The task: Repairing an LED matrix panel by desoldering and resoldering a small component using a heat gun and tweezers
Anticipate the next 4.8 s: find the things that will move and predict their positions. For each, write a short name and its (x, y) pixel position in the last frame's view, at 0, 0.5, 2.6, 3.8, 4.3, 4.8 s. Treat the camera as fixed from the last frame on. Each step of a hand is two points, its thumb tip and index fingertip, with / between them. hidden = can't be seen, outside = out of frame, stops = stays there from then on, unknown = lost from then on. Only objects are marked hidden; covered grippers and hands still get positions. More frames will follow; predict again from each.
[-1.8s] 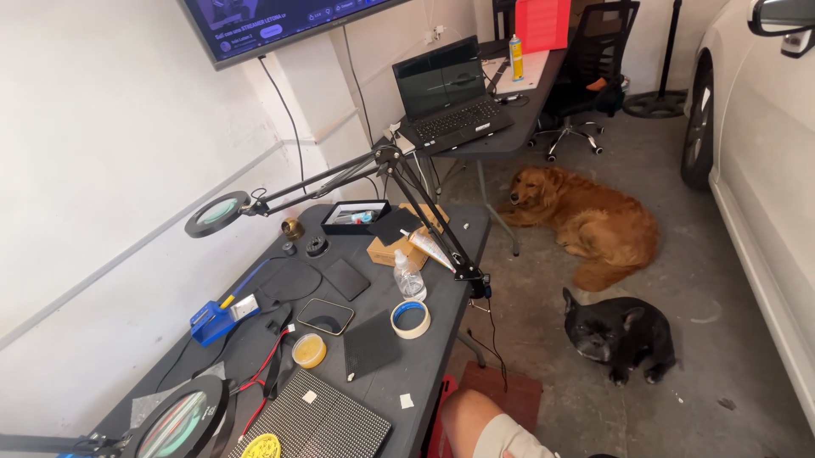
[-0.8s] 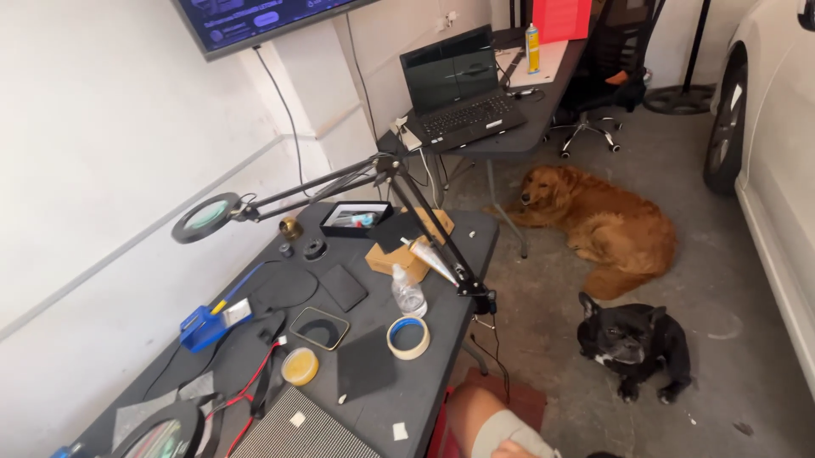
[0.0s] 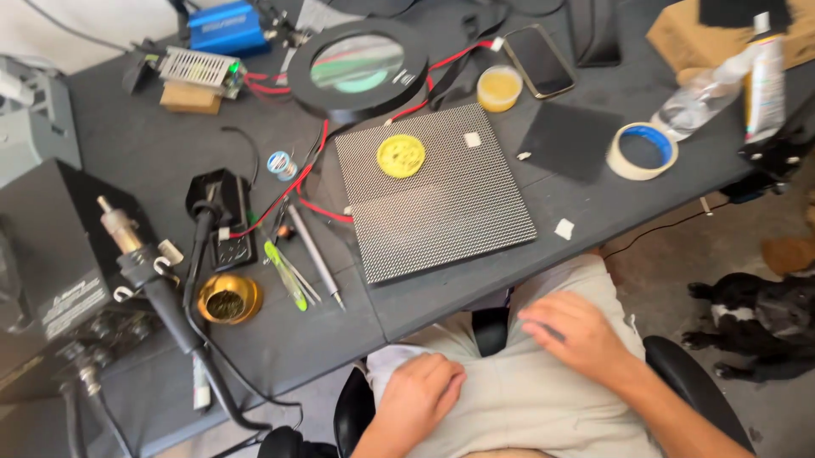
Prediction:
thin black mesh sheet: (569, 140) (569, 140) (488, 222) (396, 371) outside outside
left hand: (463, 377)/(456, 377) (414, 251)/(394, 220) (443, 287)/(439, 255) (329, 390)/(325, 373) outside outside
right hand: (527, 330)/(521, 316) (526, 223)/(525, 198) unknown

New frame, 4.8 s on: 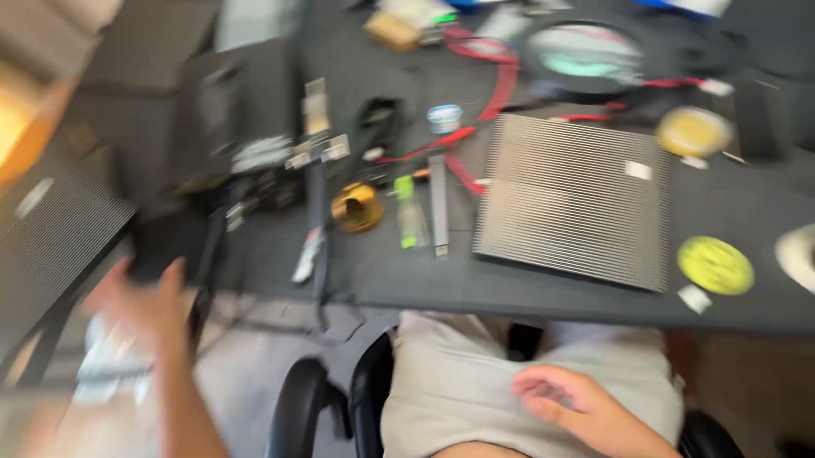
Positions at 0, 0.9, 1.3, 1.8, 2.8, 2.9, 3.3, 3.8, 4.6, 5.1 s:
yellow-green round lid with tiny screws: (714, 265) (714, 265) (714, 265) (714, 265) (724, 246) (738, 225) (757, 210) stops
gray pen-shaped electric screwdriver: (439, 204) (429, 195) (417, 199) (606, 209) (712, 130) (713, 133) (710, 140) (698, 140) (728, 151) (784, 149)
square LED matrix panel: (573, 201) (573, 201) (573, 201) (573, 201) (573, 201) (573, 201) (573, 201) (576, 215) (588, 231) (590, 225)
left hand: (170, 263)/(126, 260) (452, 226)/(433, 209) (441, 233)/(425, 215) (648, 255)/(640, 243) (753, 140)/(733, 148) (753, 143)/(732, 152) (747, 150)/(727, 157) (742, 154)/(723, 163) (770, 164)/(740, 158) (768, 176)/(758, 156)
right hand: (530, 405)/(514, 386) (564, 396)/(554, 380) (575, 389)/(566, 375) (644, 340)/(640, 324) (710, 241)/(759, 207) (720, 221)/(771, 189) (662, 237)/(689, 210) (653, 248)/(675, 222) (677, 249)/(685, 248) (677, 246)/(682, 246)

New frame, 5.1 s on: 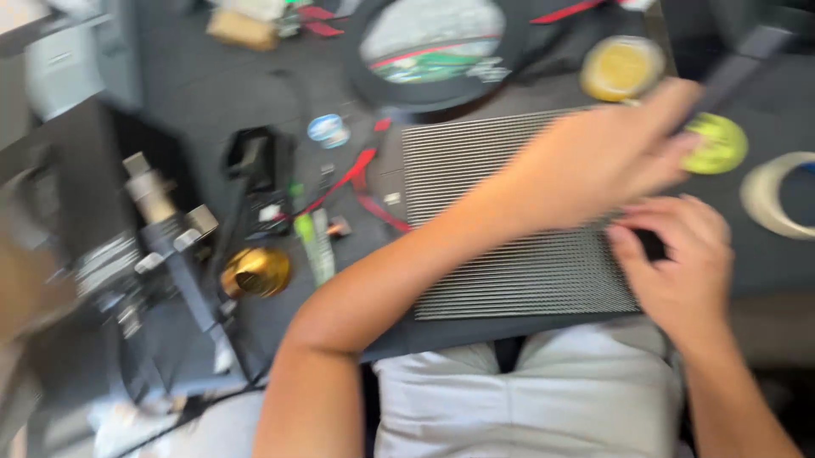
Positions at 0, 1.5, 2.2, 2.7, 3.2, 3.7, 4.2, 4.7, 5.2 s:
gray pen-shaped electric screwdriver: (719, 87) (685, 126) (685, 156) (673, 136) (664, 132) (664, 135) (667, 140) (673, 144) (679, 120)
square LED matrix panel: (520, 216) (576, 212) (586, 208) (631, 180) (613, 160) (614, 161) (609, 160) (569, 224) (553, 215)
left hand: (697, 152)/(684, 116) (699, 161)/(683, 146) (693, 178)/(672, 170) (676, 168)/(663, 177) (668, 166)/(652, 172) (669, 172)/(654, 174) (676, 174)/(659, 179) (680, 179)/(657, 174) (691, 162)/(671, 153)
right hand: (616, 228)/(622, 226) (629, 225)/(645, 222) (639, 239)/(647, 219) (646, 239)/(650, 216) (631, 238)/(633, 208) (635, 244)/(634, 212) (637, 239)/(632, 205) (623, 236)/(634, 204) (610, 228)/(625, 200)

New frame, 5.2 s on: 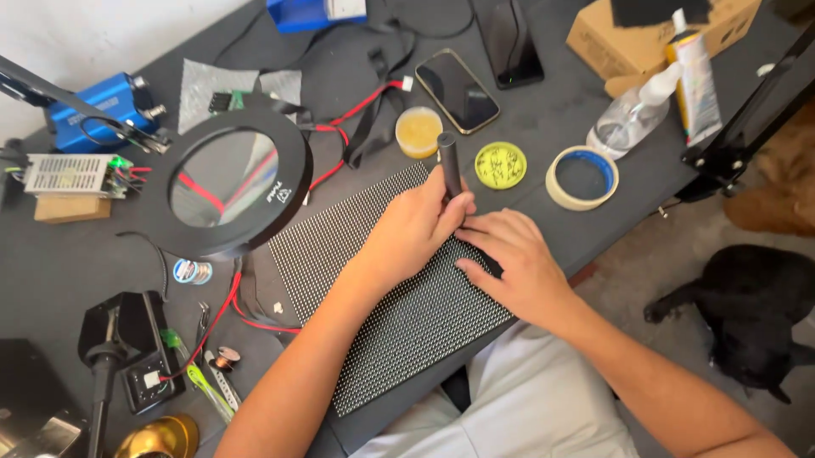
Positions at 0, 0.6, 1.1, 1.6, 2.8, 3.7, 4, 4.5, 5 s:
gray pen-shaped electric screwdriver: (451, 170) (431, 159) (425, 170) (431, 176) (442, 184) (446, 188) stops
left hand: (472, 198)/(461, 194) (451, 188)/(442, 188) (444, 199)/(433, 202) (450, 204)/(438, 207) (460, 207)/(444, 208) (459, 212)/(445, 211) stops

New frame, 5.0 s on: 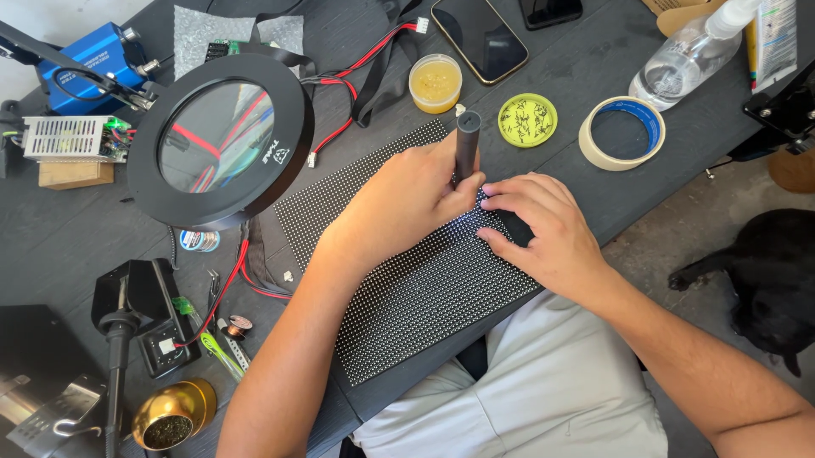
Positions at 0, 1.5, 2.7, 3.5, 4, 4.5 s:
gray pen-shaped electric screwdriver: (466, 148) (399, 165) (410, 185) (406, 177) (409, 193) (408, 207)
square LED matrix panel: (405, 253) (396, 248) (392, 250) (393, 243) (380, 248) (378, 256)
left hand: (480, 178)/(463, 176) (419, 199)/(406, 189) (422, 212)/(407, 207) (419, 205)/(402, 202) (416, 213)/(397, 203) (418, 210)/(395, 220)
right hand: (481, 231)/(484, 207) (471, 278)/(455, 209) (468, 272)/(454, 210) (468, 272)/(453, 210) (462, 278)/(452, 212) (461, 277)/(450, 216)

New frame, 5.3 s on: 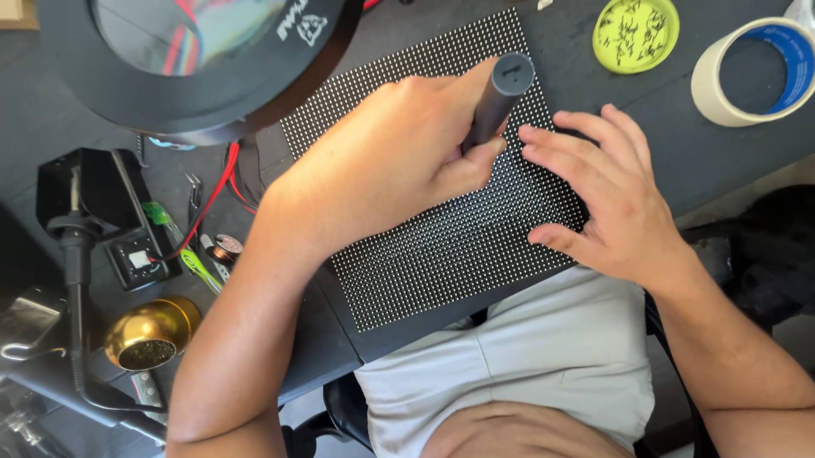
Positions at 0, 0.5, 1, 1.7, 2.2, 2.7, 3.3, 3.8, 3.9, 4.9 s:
gray pen-shaped electric screwdriver: (497, 104) (494, 105) (493, 101) (515, 84) (544, 120) (526, 66) (523, 72) (528, 83) (528, 84) (536, 95)
left hand: (499, 148)/(480, 126) (497, 148)/(479, 131) (508, 143)/(482, 130) (547, 131)/(524, 114) (596, 163)/(592, 155) (554, 122)/(527, 102) (546, 122)/(521, 106) (552, 130)/(525, 119) (552, 131)/(526, 119) (556, 146)/(529, 129)
right hand: (533, 238)/(527, 151) (533, 237)/(524, 155) (535, 236)/(527, 156) (538, 237)/(532, 153) (559, 181)/(559, 178) (567, 169)/(561, 169) stops

